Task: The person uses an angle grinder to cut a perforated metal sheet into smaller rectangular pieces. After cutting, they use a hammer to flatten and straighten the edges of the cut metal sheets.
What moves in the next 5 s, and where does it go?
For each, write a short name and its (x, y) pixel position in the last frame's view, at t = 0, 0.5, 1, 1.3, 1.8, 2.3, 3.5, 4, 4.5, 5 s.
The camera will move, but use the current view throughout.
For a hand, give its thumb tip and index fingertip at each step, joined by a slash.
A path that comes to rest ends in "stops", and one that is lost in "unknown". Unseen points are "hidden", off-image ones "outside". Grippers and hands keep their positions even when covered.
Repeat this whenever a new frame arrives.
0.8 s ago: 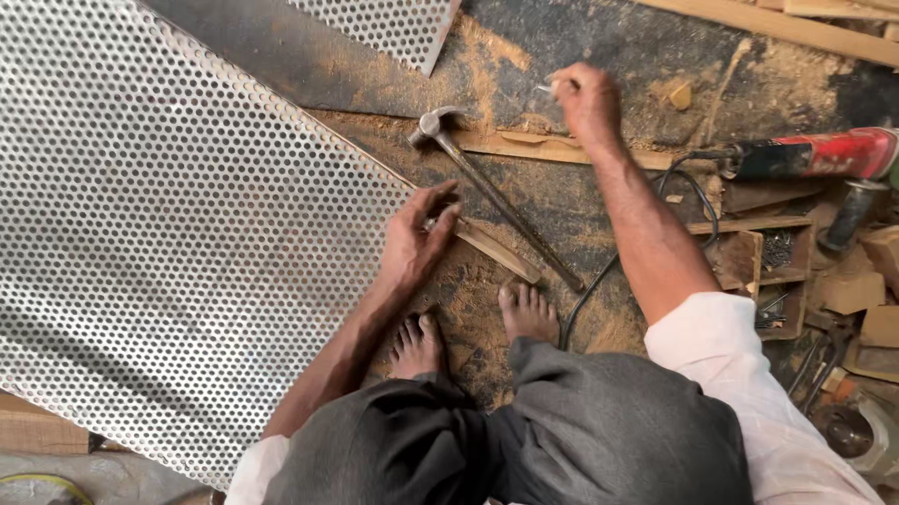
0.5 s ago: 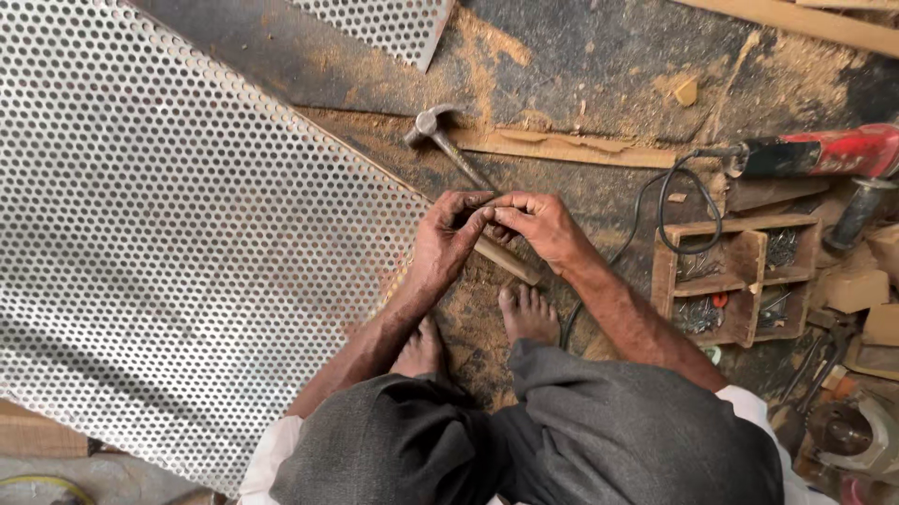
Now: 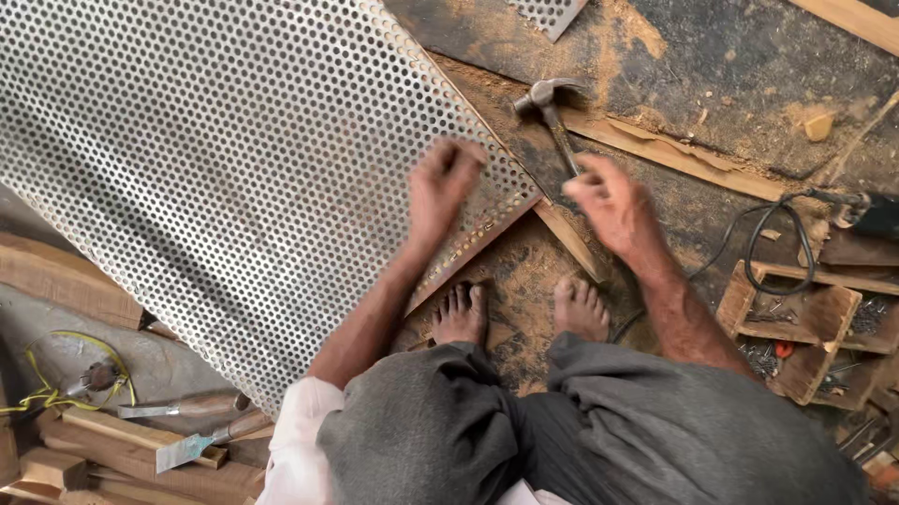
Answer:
claw hammer: (570, 163) (566, 183) (565, 177) (537, 164) (491, 156) (503, 139) (498, 85) (504, 133) (521, 155) (591, 198)
left hand: (472, 156)/(474, 156) (397, 141)/(398, 134) (430, 107)/(431, 103) (443, 105)/(438, 100) (444, 108)/(440, 103) (433, 105)/(435, 91) (413, 84)/(414, 68) (413, 87)/(414, 67) (418, 93)/(417, 73) (409, 83)/(407, 66)
right hand: (574, 196)/(576, 173) (576, 211)/(580, 191) (586, 217)/(590, 193) (565, 200)/(567, 154) (530, 188)/(519, 138) (536, 187)/(525, 142) (526, 149)/(505, 90) (544, 173)/(523, 129) (546, 178)/(532, 142) (635, 161)/(638, 167)

